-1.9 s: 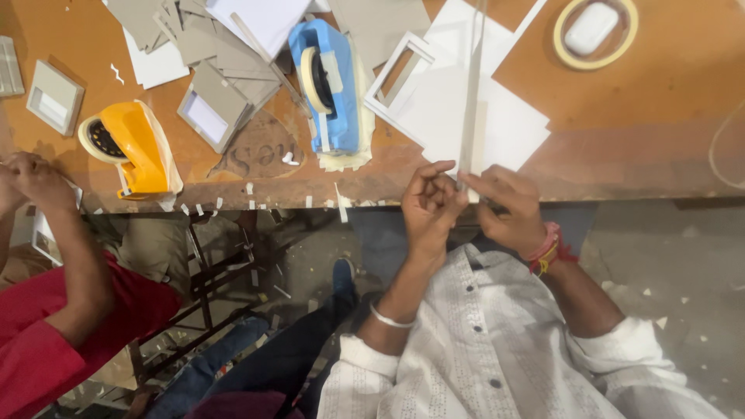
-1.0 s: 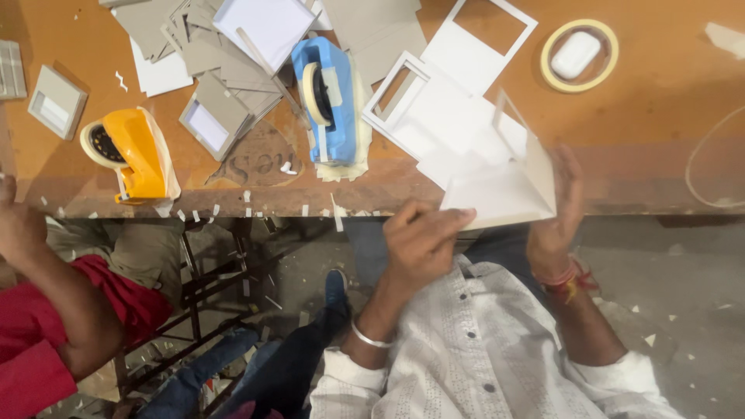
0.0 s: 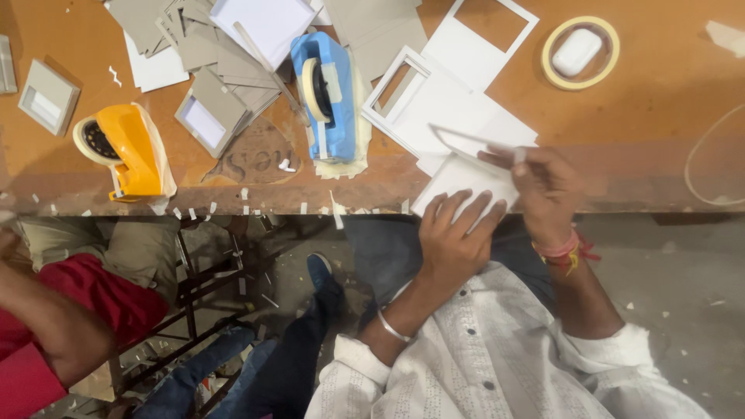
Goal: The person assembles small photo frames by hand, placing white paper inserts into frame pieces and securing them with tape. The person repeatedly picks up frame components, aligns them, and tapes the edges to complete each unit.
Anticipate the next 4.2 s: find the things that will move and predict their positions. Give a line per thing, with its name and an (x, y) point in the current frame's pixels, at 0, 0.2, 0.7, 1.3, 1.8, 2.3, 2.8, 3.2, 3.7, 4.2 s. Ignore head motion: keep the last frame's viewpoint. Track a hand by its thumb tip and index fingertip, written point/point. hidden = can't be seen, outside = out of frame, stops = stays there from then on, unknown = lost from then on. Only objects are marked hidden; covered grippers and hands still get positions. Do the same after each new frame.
grey and white cardboard frame with window: (471, 172) (458, 170) (484, 159) (480, 159) (477, 159) (476, 158) (470, 154) (452, 169) (445, 176) (440, 188)
small piece of masking tape: hidden hidden hidden hidden hidden hidden (270, 156) (364, 200) (385, 201) (378, 220)
left hand: (488, 220)/(500, 201) (490, 206)/(493, 183) (443, 195)/(424, 169) (438, 194)/(427, 174) (347, 187)/(337, 179) (322, 166)/(321, 172) (320, 164)/(279, 151) (395, 214)/(360, 200) (421, 211)/(391, 200) (416, 223)/(378, 208)
right hand: (514, 169)/(511, 158) (502, 178)/(491, 174) (499, 204)/(489, 186) (483, 203)/(480, 196) (479, 202)/(477, 197) (478, 201)/(476, 195) (473, 197)/(472, 194) (457, 208)/(454, 204) (455, 213)/(451, 210) (454, 224)/(451, 218)

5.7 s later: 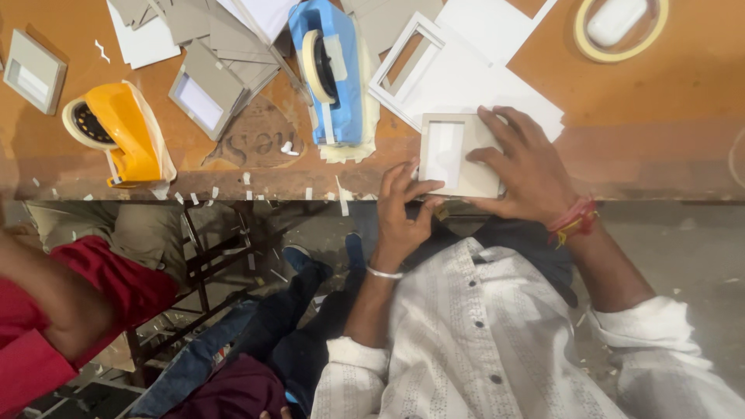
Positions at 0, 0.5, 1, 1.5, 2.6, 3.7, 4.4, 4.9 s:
grey and white cardboard frame with window: (461, 155) (456, 163) (451, 170) (451, 213) (459, 123) (435, 165) stops
left hand: (437, 195)/(416, 160) (438, 208)/(422, 190) (453, 208)/(455, 220) (460, 235)/(447, 219) (420, 167)/(427, 148) (416, 207)/(411, 193) stops
right hand: (472, 197)/(473, 154) (474, 206)/(466, 167) (468, 212)/(464, 175) (484, 264)/(465, 216) (508, 163)/(484, 129) (444, 206)/(420, 157) (449, 211)/(455, 189) (450, 212)/(453, 192)

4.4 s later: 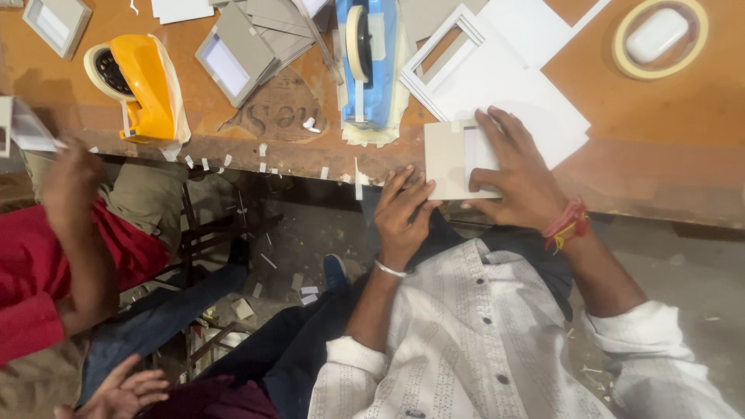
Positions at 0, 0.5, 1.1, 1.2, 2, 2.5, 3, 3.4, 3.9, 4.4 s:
grey and white cardboard frame with window: (462, 159) (463, 161) (463, 162) (462, 162) (463, 160) (462, 160) (462, 160) (463, 160) (464, 160) (469, 206)
left hand: (438, 199)/(432, 183) (438, 199)/(434, 186) (437, 199)/(432, 187) (437, 200)/(431, 186) (441, 199)/(433, 172) (407, 176)/(382, 155) (361, 133)/(356, 146) (422, 194)/(423, 200) (447, 193)/(448, 198) (458, 227)/(447, 220)
right hand: (471, 208)/(481, 186) (472, 209)/(479, 188) (475, 208)/(480, 190) (474, 208)/(479, 190) (472, 206)/(477, 189) (472, 205)/(477, 188) (471, 206)/(479, 190) (470, 204)/(477, 187) (475, 205)/(481, 188) (488, 262)/(495, 243)

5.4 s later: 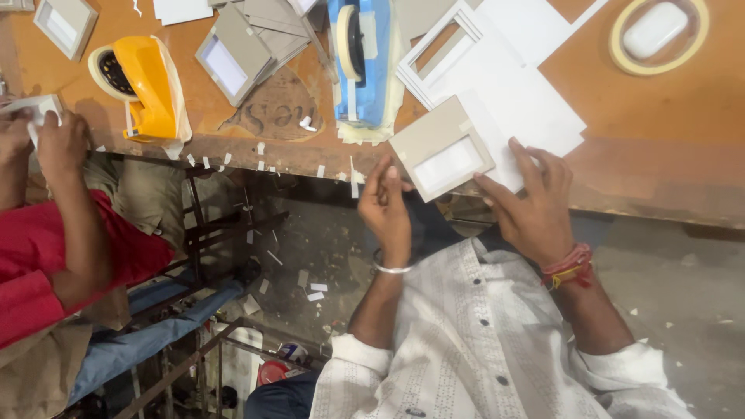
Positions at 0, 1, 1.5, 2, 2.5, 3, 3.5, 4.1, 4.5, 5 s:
left hand: (398, 170)/(389, 156) (411, 137)/(411, 129) (409, 133)/(401, 114) (420, 131)/(389, 104) (418, 138)/(407, 123) (420, 141)/(411, 133) (425, 137)/(413, 134) (422, 137)/(412, 139) (423, 139)/(413, 138) (424, 138)/(413, 133)

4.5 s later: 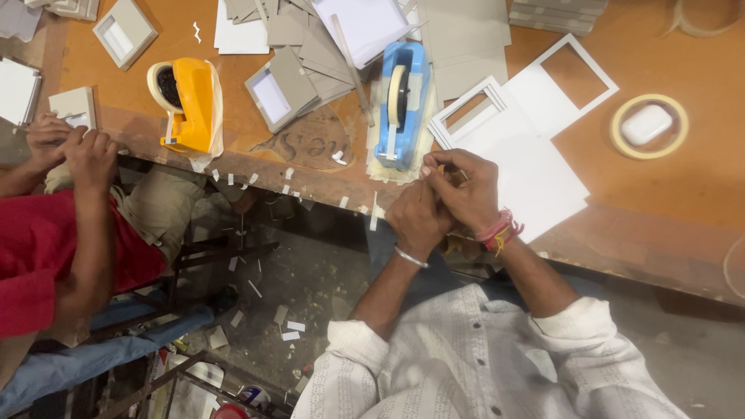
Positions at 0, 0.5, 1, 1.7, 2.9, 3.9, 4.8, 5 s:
white and grey cardboard frame blank with window: (510, 157) (510, 157) (510, 157) (509, 162) (514, 175) (546, 170) (562, 157) (563, 154)
left hand: (447, 184)/(437, 181) (448, 183)/(438, 177) (448, 185)/(437, 178) (449, 188)/(446, 171) (503, 243)/(507, 232) (498, 230)/(494, 233) (498, 225)/(510, 218) (499, 224)/(505, 217)
right hand: (425, 169)/(427, 156) (424, 171)/(427, 156) (424, 171)/(427, 158) (515, 199)/(554, 162) (580, 207)/(590, 192) (562, 240)/(601, 207) (508, 214)/(544, 189) (510, 214)/(534, 188)

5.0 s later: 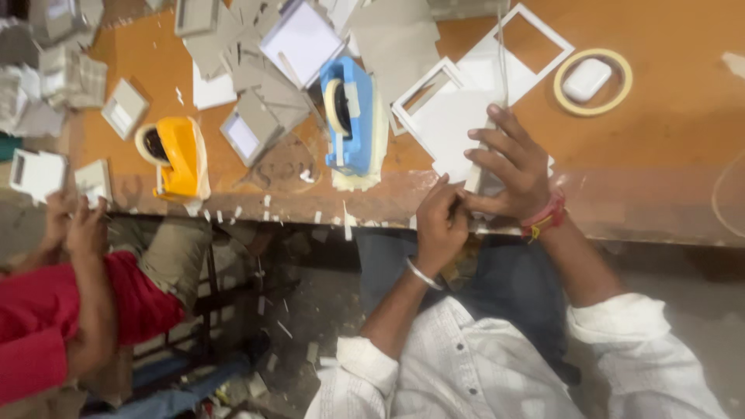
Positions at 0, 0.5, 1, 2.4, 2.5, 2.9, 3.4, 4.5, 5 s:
white and grey cardboard frame blank with window: (498, 116) (492, 117) (480, 117) (493, 112) (494, 111) (498, 108) (499, 111) stops
small piece of masking tape: hidden hidden hidden (402, 177) (414, 166) (429, 156) (438, 153) (450, 153) (459, 142)
left hand: (461, 200)/(465, 192) (463, 201)/(465, 191) (338, 149)/(330, 145) (453, 204)/(411, 178) (465, 198)/(423, 168) (470, 186)/(437, 157) (475, 194)/(444, 144) (482, 200)/(454, 150) (477, 180)/(463, 144)

